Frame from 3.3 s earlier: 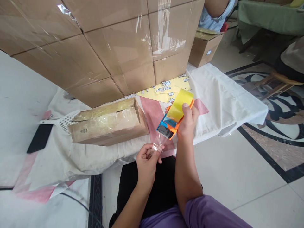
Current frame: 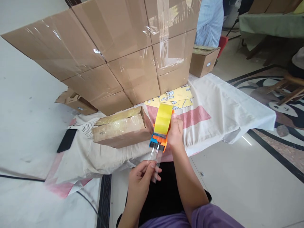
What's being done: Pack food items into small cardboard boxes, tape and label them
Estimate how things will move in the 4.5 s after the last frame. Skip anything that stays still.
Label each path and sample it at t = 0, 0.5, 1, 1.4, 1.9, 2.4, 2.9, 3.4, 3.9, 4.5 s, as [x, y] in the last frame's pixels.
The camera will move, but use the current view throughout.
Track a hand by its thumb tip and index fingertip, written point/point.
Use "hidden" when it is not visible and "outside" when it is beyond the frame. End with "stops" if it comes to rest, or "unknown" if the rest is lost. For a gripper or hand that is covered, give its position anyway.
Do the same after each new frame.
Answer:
orange and blue tape dispenser with yellow roll: hidden [158, 130] [171, 123] [181, 119] [178, 118] stops
small cardboard box with yellowish taped top: [122, 129] [122, 129] [122, 129] [122, 129] [122, 129] [112, 133] [112, 133] [112, 132] [115, 130] [116, 130]
strip of clear tape: [154, 156] [152, 158] [123, 159] [98, 160] [65, 160] [67, 151] [68, 142] [78, 129] [92, 126] hidden
left hand: [155, 162]/[158, 165] [154, 160]/[158, 163] [111, 169]/[111, 168] [102, 166]/[101, 162] [65, 158]/[68, 153] unknown

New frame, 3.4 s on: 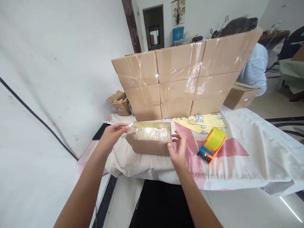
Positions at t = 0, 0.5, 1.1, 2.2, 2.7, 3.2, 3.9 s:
orange and blue tape dispenser with yellow roll: [212, 145] [212, 145] [212, 145] [212, 145] [220, 142] [238, 129] [242, 130]
left hand: [131, 126]/[129, 127] [135, 127]/[133, 123] [135, 126]/[131, 122] [128, 137]/[132, 128] [131, 141]/[133, 133] [132, 142]/[135, 138] [131, 142]/[135, 138]
right hand: [170, 143]/[176, 133] [170, 143]/[176, 132] [170, 142]/[176, 132] [190, 140]/[196, 132] [217, 138]/[230, 127] [239, 129]/[246, 119] [206, 126]/[204, 127]

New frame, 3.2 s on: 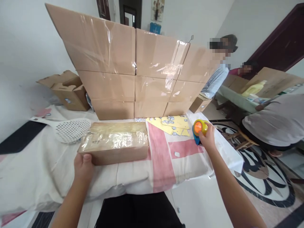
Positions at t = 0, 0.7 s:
right hand: [200, 131]/[204, 123] [176, 127]/[174, 128]

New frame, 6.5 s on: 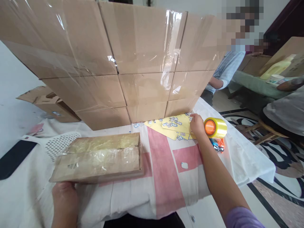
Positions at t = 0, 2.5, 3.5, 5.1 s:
small cardboard box with yellowish taped top: [99, 158] hidden [94, 155] [190, 183]
small white label sticker: [191, 118] [141, 156] [136, 154] hidden
right hand: [192, 119]/[189, 115] [145, 163]/[139, 168] [140, 171]/[136, 148] outside/[223, 190]

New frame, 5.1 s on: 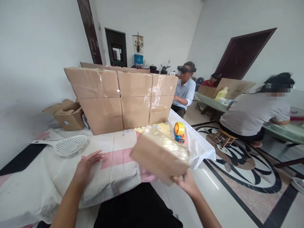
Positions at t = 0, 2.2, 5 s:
small cardboard box with torn flaps: [67, 115] [40, 142] [117, 146]
left hand: [84, 154]/[102, 152] [24, 173]/[24, 172] [95, 116]/[96, 117]

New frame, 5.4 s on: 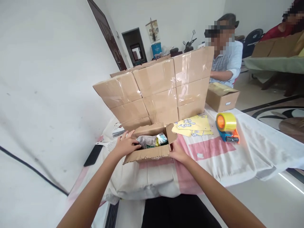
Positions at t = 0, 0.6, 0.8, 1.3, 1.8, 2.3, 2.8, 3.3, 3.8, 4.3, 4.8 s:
small cardboard box with torn flaps: [150, 144] [149, 144] [148, 144] [148, 148] [149, 146] [147, 146] [146, 148] stops
left hand: [141, 146]/[138, 147] [122, 137]/[131, 137] [132, 145]/[133, 137] [133, 153]/[131, 138] [129, 146]/[126, 141] [159, 150]/[159, 140] [160, 152]/[158, 142] [168, 150]/[163, 139] [180, 153]/[182, 149] [198, 156]/[199, 157] [203, 155]/[203, 152]

